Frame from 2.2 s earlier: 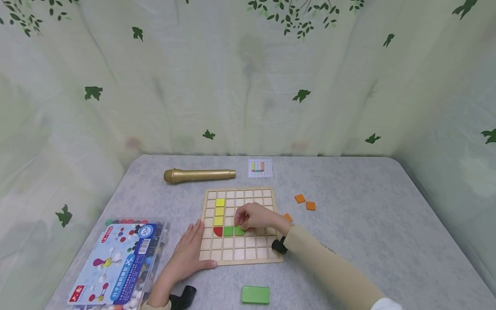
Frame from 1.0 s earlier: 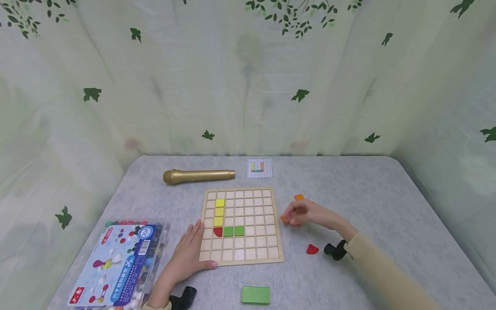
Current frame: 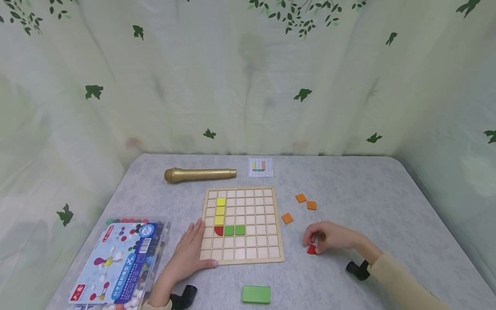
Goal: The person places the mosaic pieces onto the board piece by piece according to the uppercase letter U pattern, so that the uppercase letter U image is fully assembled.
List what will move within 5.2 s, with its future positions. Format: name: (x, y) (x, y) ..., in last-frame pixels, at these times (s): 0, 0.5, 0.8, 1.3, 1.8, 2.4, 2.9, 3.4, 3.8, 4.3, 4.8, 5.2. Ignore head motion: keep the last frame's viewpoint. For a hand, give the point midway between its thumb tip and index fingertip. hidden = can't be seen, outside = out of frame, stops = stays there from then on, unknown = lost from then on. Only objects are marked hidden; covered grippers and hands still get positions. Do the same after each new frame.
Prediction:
red quarter-circle tile: (312, 250) (311, 250) (304, 243) (283, 227) (261, 223) (252, 229) stops
right hand: (303, 248) (303, 248) (296, 241) (277, 225) (254, 220) (242, 227) (240, 227) (241, 227) (252, 216) (280, 208) (283, 214) (281, 218)

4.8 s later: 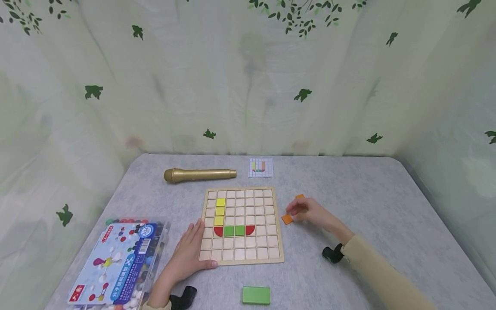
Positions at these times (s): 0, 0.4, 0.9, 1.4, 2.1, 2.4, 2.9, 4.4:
orange square tile: (288, 219) (287, 219) (288, 220) (274, 218) (252, 218) stops
right hand: (282, 214) (281, 218) (281, 219) (267, 214) (244, 215) (243, 216) (244, 216) (306, 199)

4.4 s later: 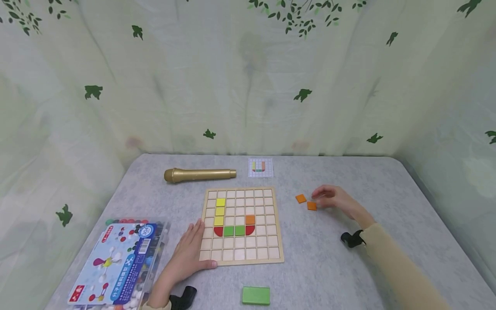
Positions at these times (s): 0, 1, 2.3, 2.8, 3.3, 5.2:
orange square tile: (312, 206) (312, 206) (257, 206) (250, 210) stops
right hand: (307, 199) (305, 204) (249, 203) (243, 207) (242, 206) (294, 198)

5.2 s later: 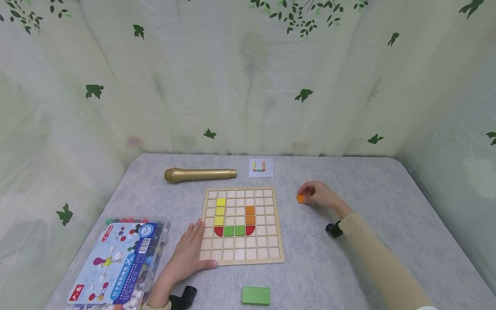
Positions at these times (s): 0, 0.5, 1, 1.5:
orange square tile: (301, 199) (299, 200) (278, 199) (254, 200)
right hand: (295, 198) (293, 197) (270, 196) (248, 197)

